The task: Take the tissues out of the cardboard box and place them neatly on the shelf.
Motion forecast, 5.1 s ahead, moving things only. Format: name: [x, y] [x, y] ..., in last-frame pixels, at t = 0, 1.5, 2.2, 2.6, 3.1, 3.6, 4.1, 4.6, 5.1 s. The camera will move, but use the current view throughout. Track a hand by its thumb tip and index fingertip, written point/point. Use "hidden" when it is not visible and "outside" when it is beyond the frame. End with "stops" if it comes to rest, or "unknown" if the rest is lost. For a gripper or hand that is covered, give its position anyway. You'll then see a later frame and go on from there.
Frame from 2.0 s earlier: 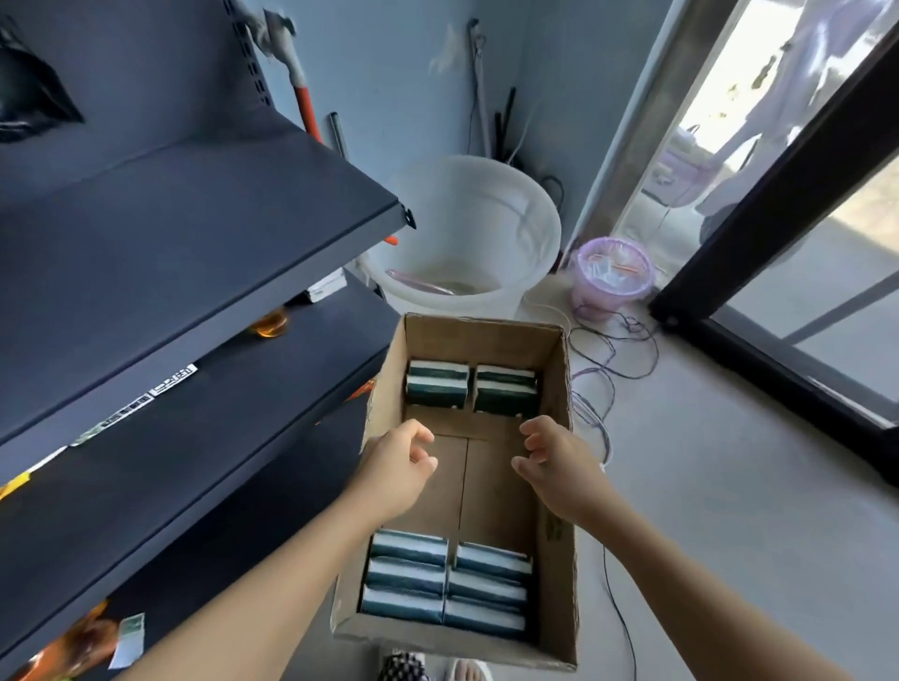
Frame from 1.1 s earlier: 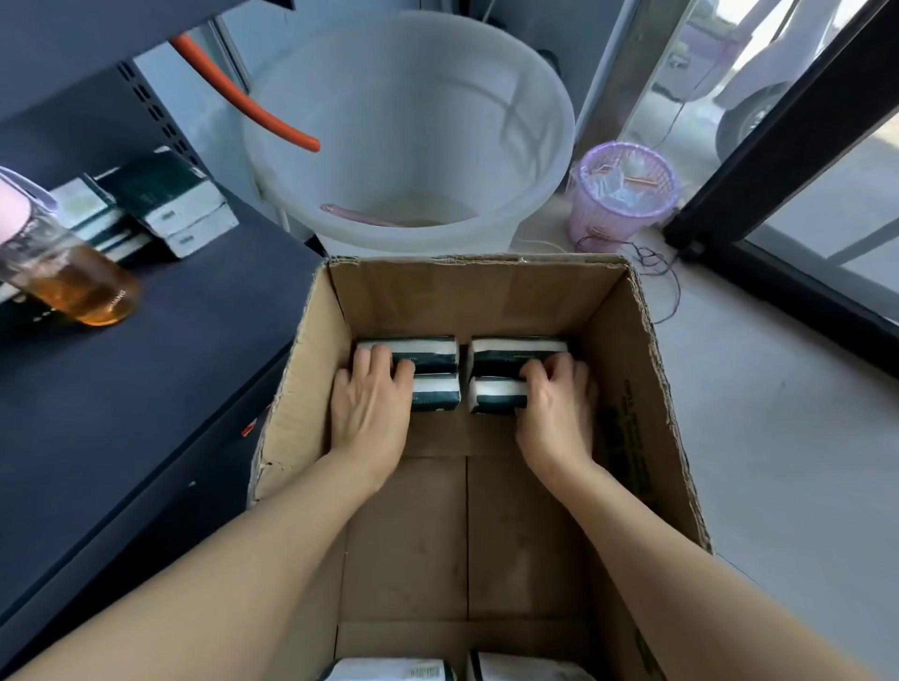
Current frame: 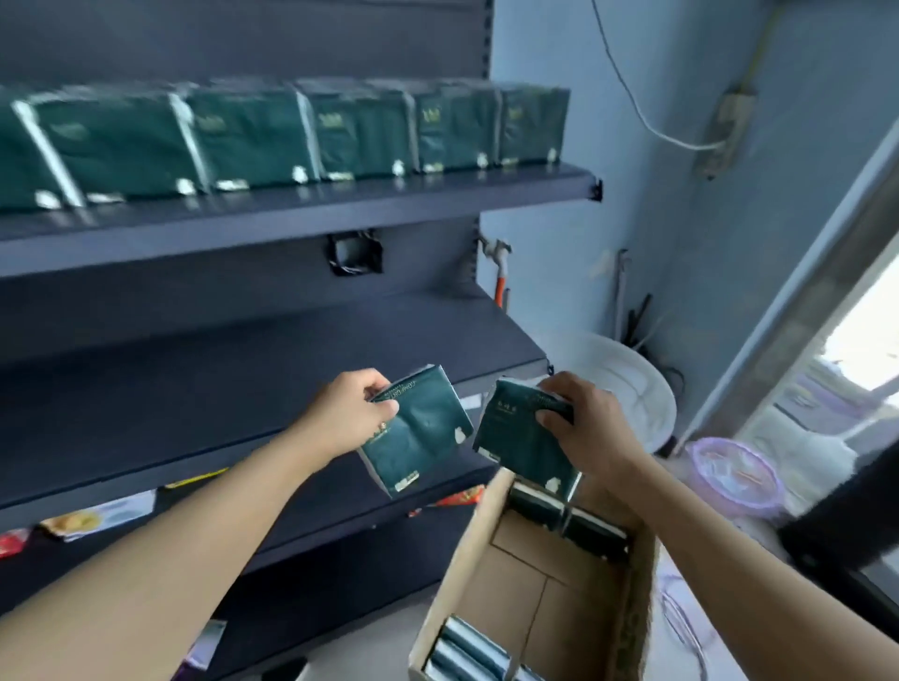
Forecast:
green tissue pack: [417, 430] outside outside outside outside outside outside stops
green tissue pack: [527, 437] outside outside outside outside outside outside hidden hidden
left hand: [394, 404]/[395, 406] outside outside outside outside outside outside outside outside
right hand: [542, 409]/[538, 389] outside outside outside outside outside outside outside [87, 409]/[127, 374]

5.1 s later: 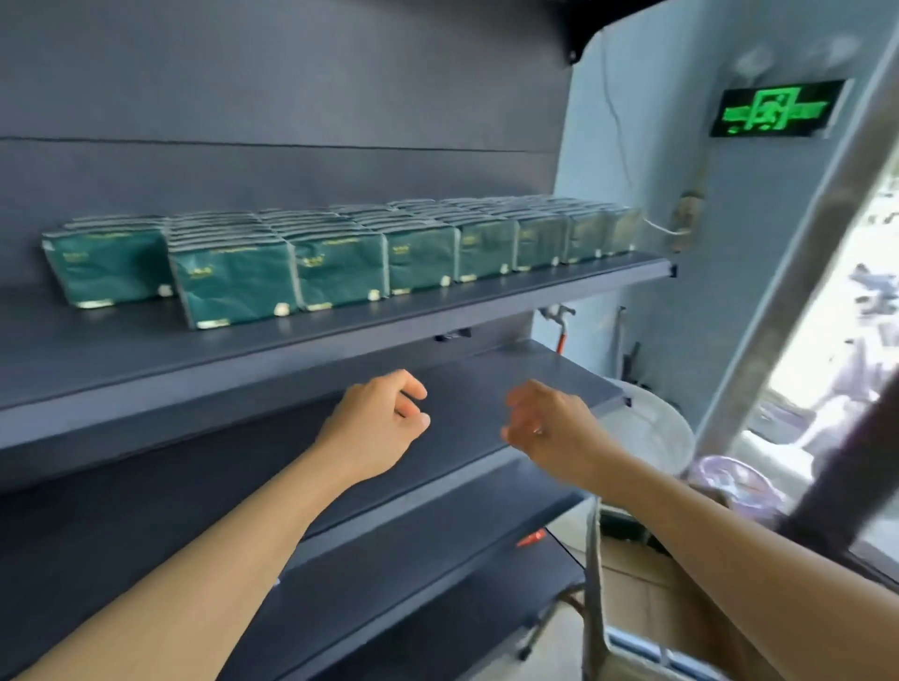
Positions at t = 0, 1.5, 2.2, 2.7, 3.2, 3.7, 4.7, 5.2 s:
green tissue pack: hidden [635, 499] [621, 524] [637, 514] [643, 453] [600, 410] [109, 320] outside
green tissue pack: hidden [681, 507] [659, 532] [678, 519] [710, 450] [684, 382] [274, 212] [57, 223]
left hand: [422, 410]/[427, 395] [638, 515]/[632, 494] [610, 524]/[614, 509] [629, 499]/[629, 495] [638, 427]/[639, 428] [607, 379]/[607, 381] [62, 258]/[68, 256] outside
right hand: [502, 424]/[504, 401] [691, 520]/[694, 509] [678, 535]/[673, 524] [686, 513]/[687, 501] [719, 432]/[715, 423] [698, 359]/[689, 344] [282, 175]/[282, 173] [55, 190]/[60, 181]

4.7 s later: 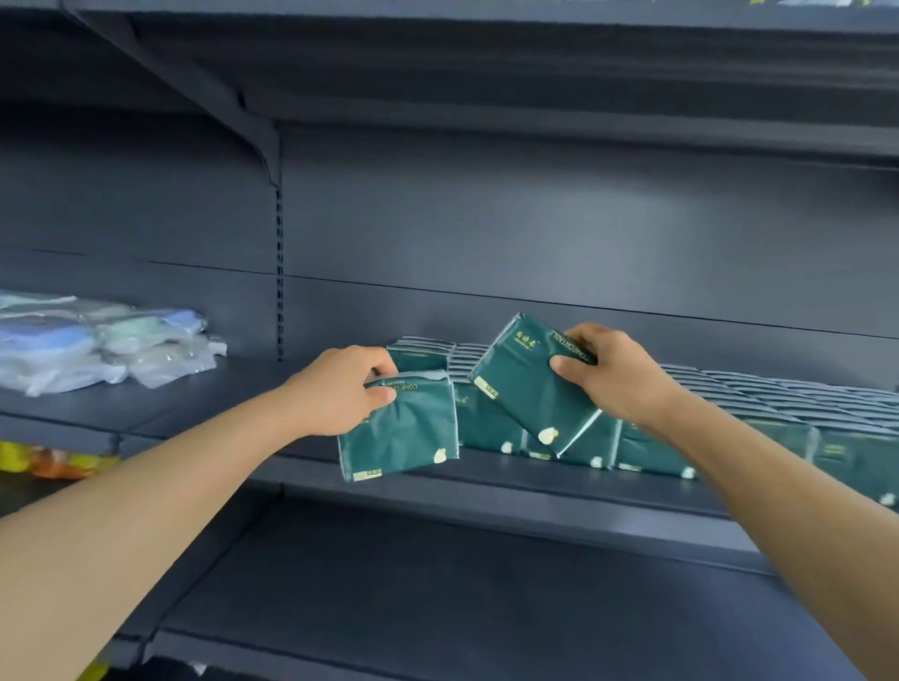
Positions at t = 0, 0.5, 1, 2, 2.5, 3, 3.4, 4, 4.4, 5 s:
green tissue pack: [400, 427] [322, 388] [326, 388] [415, 389] [416, 389] [398, 384] stops
green tissue pack: [534, 382] [401, 349] [414, 378] [424, 357] [424, 357] hidden hidden hidden hidden hidden
left hand: [394, 389]/[398, 387] [320, 366]/[327, 365] [325, 368]/[332, 367] [404, 383]/[410, 349] [399, 387]/[405, 348] [448, 360]/[455, 335] [672, 549]/[679, 516] outside outside outside
right hand: [550, 355]/[551, 352] [408, 330]/[413, 324] [415, 363]/[416, 347] [477, 343]/[482, 324] [484, 350]/[492, 328] [534, 372]/[547, 338] [778, 571]/[777, 521] outside outside outside

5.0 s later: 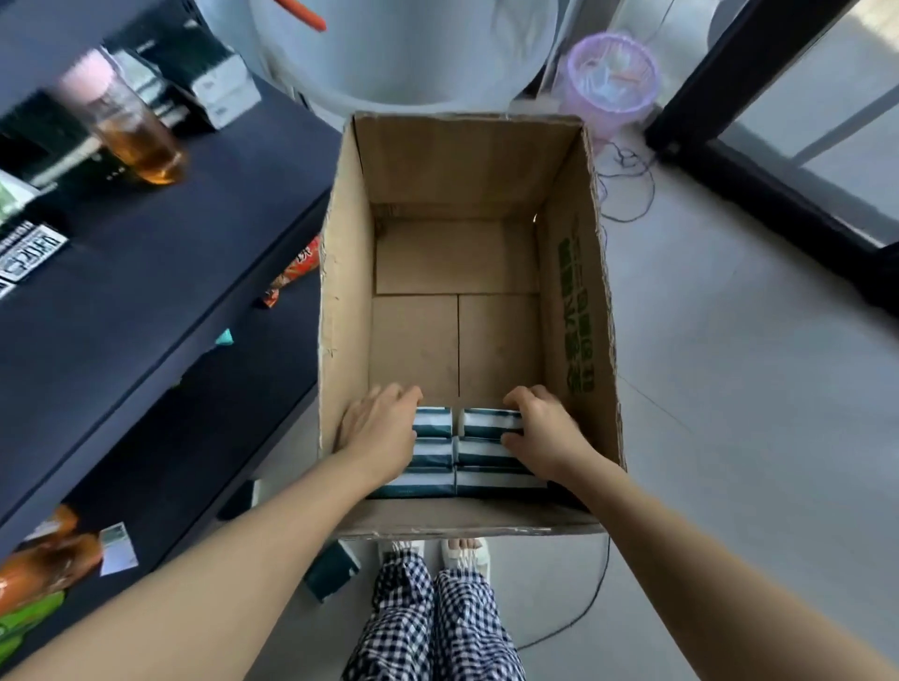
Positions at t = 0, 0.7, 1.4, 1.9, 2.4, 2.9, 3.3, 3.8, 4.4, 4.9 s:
green tissue pack: [420, 421] [417, 411] [275, 380] hidden hidden hidden hidden hidden hidden hidden
green tissue pack: [496, 423] [488, 403] [524, 305] hidden hidden hidden hidden hidden hidden hidden
left hand: [411, 421]/[418, 395] [383, 398]/[404, 388] [187, 327]/[214, 334] unknown
right hand: [505, 432]/[503, 396] [510, 403]/[504, 374] [524, 236]/[506, 202] unknown

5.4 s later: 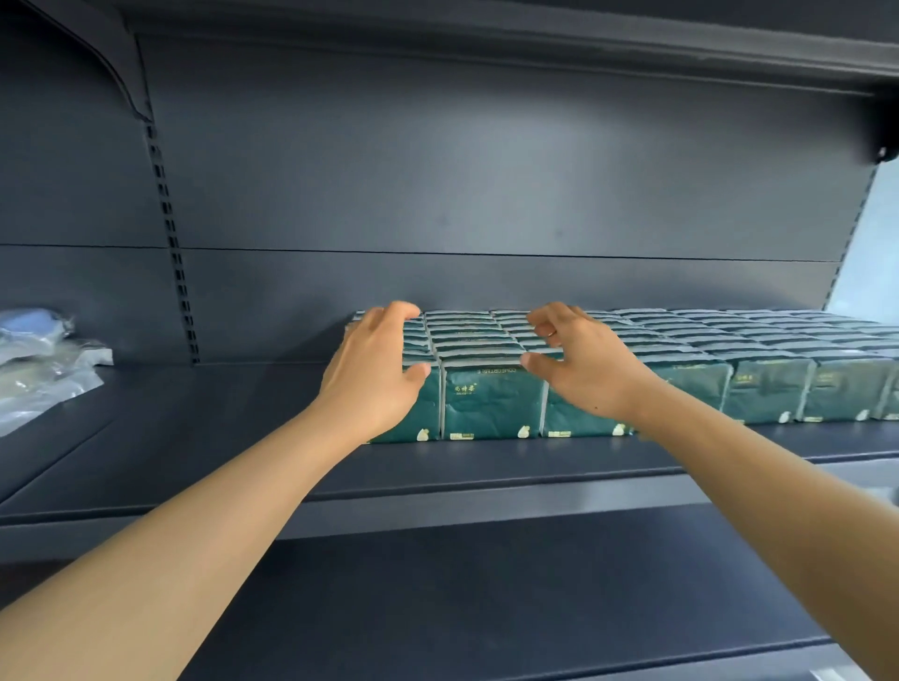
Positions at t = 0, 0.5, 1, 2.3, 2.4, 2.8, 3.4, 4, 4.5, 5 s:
left hand: [424, 358]/[416, 305] [734, 563]/[735, 525] outside outside outside outside outside outside outside [32, 619]/[53, 596]
right hand: [519, 349]/[525, 311] [813, 571]/[815, 516] outside outside outside outside outside outside [826, 604]/[801, 569] [425, 415]/[422, 389]

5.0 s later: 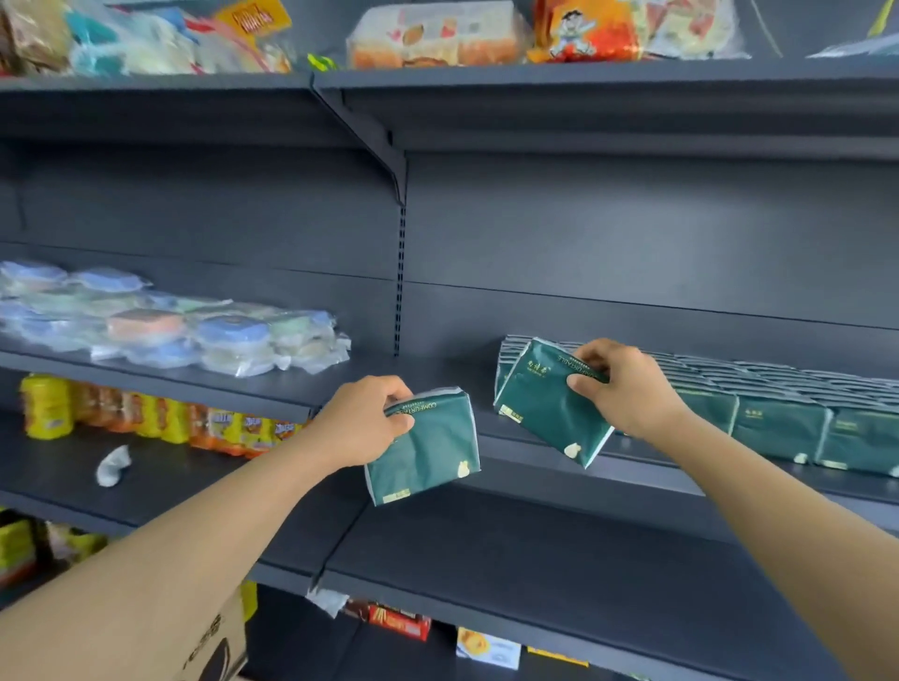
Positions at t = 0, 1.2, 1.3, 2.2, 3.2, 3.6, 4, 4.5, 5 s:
green tissue pack: [421, 447] [437, 342] [436, 344] [464, 343] [482, 350] [479, 342] stops
green tissue pack: [555, 400] [472, 314] [472, 320] [490, 317] stops
left hand: [409, 415]/[416, 408] [432, 334]/[436, 330] [431, 337]/[435, 333] [461, 333]/[466, 330] [469, 346]/[461, 316] [506, 346]/[505, 341] [510, 351]/[509, 340] [515, 354]/[504, 343] [506, 343]/[498, 333]
right hand: [569, 374]/[568, 362] [481, 315]/[481, 312] [482, 322]/[482, 319] [502, 309]/[505, 303] [536, 328]/[533, 319] [547, 348]/[539, 335] [546, 352]/[541, 342] [541, 361]/[534, 349] [550, 345]/[549, 329]

